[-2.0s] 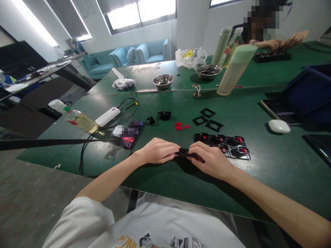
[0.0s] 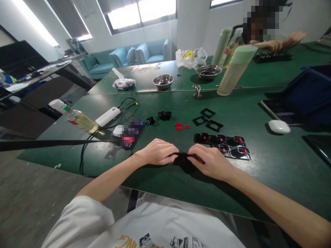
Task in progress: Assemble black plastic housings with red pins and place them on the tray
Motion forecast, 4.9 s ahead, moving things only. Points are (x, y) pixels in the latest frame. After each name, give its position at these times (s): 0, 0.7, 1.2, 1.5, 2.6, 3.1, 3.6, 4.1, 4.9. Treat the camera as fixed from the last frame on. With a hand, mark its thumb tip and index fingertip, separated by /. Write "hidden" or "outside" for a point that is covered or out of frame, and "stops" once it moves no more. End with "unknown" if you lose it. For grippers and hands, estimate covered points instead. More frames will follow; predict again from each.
left hand: (177, 156)/(176, 153) (180, 162)/(176, 154) (178, 162)/(177, 155) stops

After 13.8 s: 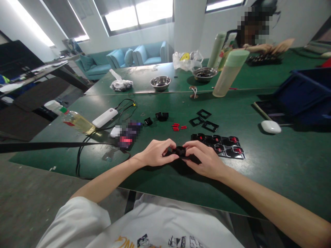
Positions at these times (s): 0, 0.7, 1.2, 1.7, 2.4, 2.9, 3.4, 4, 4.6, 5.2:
left hand: (178, 156)/(174, 150) (178, 162)/(175, 151) (178, 162)/(177, 152) (178, 162)/(176, 152) (177, 161)/(176, 152) (176, 161)/(175, 153) (175, 161)/(173, 153) (176, 161)/(174, 152) (178, 153)/(175, 146) (172, 140)/(176, 140)
right hand: (185, 157)/(188, 157) (184, 159)/(187, 156) (184, 160)/(186, 158) (183, 160)/(185, 156) (182, 159)/(184, 155) (183, 160)/(183, 154) stops

